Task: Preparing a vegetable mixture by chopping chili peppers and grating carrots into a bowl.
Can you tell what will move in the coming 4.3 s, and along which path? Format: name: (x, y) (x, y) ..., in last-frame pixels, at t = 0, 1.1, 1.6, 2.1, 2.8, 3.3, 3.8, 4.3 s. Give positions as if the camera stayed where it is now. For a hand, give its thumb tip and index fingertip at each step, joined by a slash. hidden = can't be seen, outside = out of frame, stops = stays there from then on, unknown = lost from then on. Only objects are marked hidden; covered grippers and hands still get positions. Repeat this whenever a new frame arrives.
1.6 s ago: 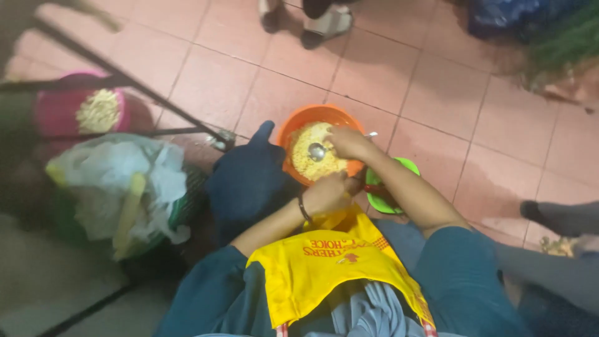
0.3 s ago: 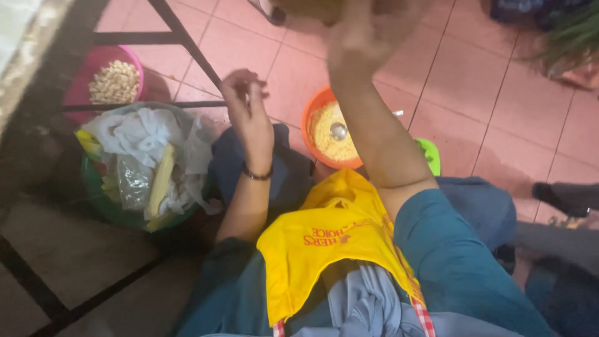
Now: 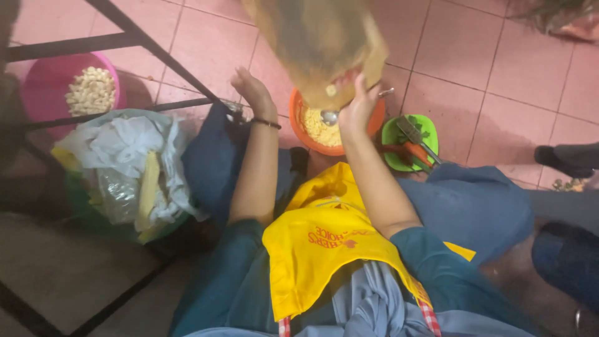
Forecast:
wooden cutting board: (318, 42) (309, 127) (292, 120) (309, 112) (307, 121) stops
red-handled knife: hidden hidden hidden hidden (447, 171) (406, 166) (404, 160) (353, 126)
red chili pepper: (401, 153) (401, 153) (401, 153) (401, 153) (401, 153) (408, 166) (422, 156) (334, 136)
left hand: (238, 80)/(239, 81) (295, 128)/(293, 127) (280, 123)/(272, 126) (328, 107)/(323, 97) (380, 172)/(385, 168) (372, 174)/(371, 169) (382, 167)/(385, 164) (321, 131)/(321, 129)
right hand: (361, 76)/(369, 69) outside unknown

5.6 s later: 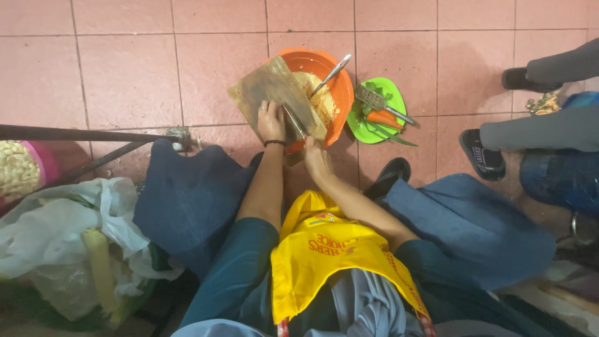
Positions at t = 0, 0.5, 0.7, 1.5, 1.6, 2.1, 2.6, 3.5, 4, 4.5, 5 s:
red-handled knife: (298, 126) (300, 128) (298, 123) (301, 132) (302, 135) (304, 136) (304, 137) (294, 122) (306, 130) (304, 129) (299, 124)
red chili pepper: (280, 113) (284, 112) (288, 113) (289, 115) (289, 116) (289, 116) (291, 116) (288, 115) (294, 117) stops

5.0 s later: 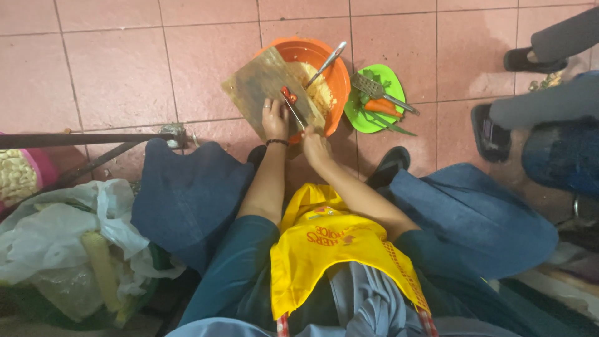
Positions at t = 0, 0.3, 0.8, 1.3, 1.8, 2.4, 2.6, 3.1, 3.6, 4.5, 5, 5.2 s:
red-handled knife: (297, 116) (304, 126) (305, 131) (304, 131) (303, 131) (295, 119) (299, 124) (292, 116) (318, 107) (304, 116) (299, 114) (307, 127)
right hand: (306, 136)/(311, 135) (311, 143)/(316, 140) (312, 146)/(318, 144) (310, 143)/(315, 143) (310, 144)/(313, 144) (303, 134)/(306, 133) (308, 142)/(310, 140) (303, 137)/(307, 136) (319, 131)/(326, 129) (316, 137)/(318, 134) (311, 134)/(311, 137) (315, 144)/(316, 143)

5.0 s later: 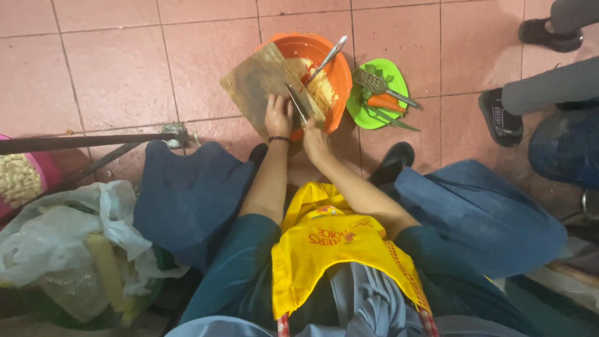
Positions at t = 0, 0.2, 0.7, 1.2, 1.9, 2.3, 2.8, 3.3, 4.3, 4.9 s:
red-handled knife: (299, 107) (307, 121) (303, 120) (296, 109) (303, 125) (295, 109) (296, 110) (301, 120) (291, 106) (296, 113)
right hand: (311, 127)/(312, 130) (316, 137)/(317, 136) (312, 135)/(313, 136) (310, 129)/(311, 132) (314, 143)/(316, 140) (304, 131)/(310, 123) (305, 129)/(310, 124) (309, 140)/(315, 137) (302, 128)/(307, 127) (305, 130)/(310, 130)

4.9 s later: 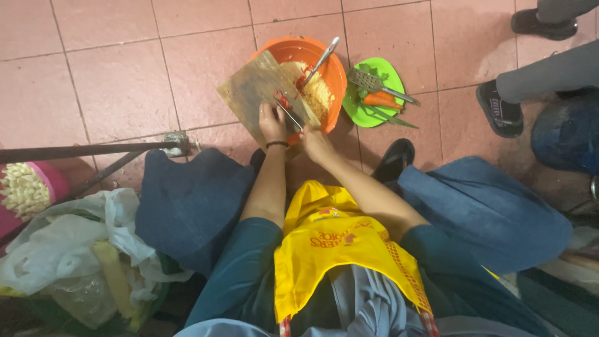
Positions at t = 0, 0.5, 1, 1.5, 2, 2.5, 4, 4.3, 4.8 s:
red-handled knife: (292, 117) (297, 120) (305, 113) (295, 112) (289, 105) (290, 109) (301, 128) (286, 113) (289, 115)
right hand: (301, 134)/(306, 133) (307, 137)/(313, 133) (313, 130)/(319, 121) (309, 128)/(311, 124) (307, 123)/(306, 119) (305, 124)/(305, 120) (315, 143)/(314, 132) (301, 130)/(301, 120) (304, 131)/(304, 128)

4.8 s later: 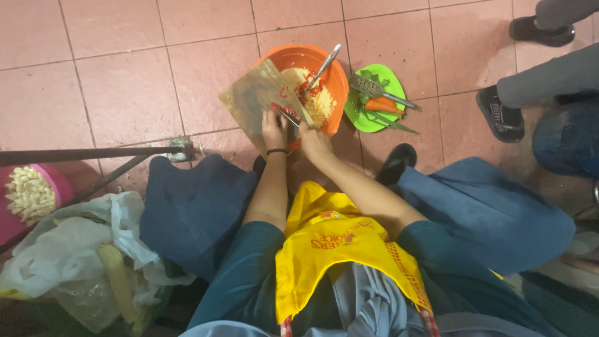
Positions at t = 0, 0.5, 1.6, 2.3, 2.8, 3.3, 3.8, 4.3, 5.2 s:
red-handled knife: (290, 118) (306, 116) (285, 109) (296, 120) (294, 121) (289, 117) (287, 115) (285, 116) (297, 130)

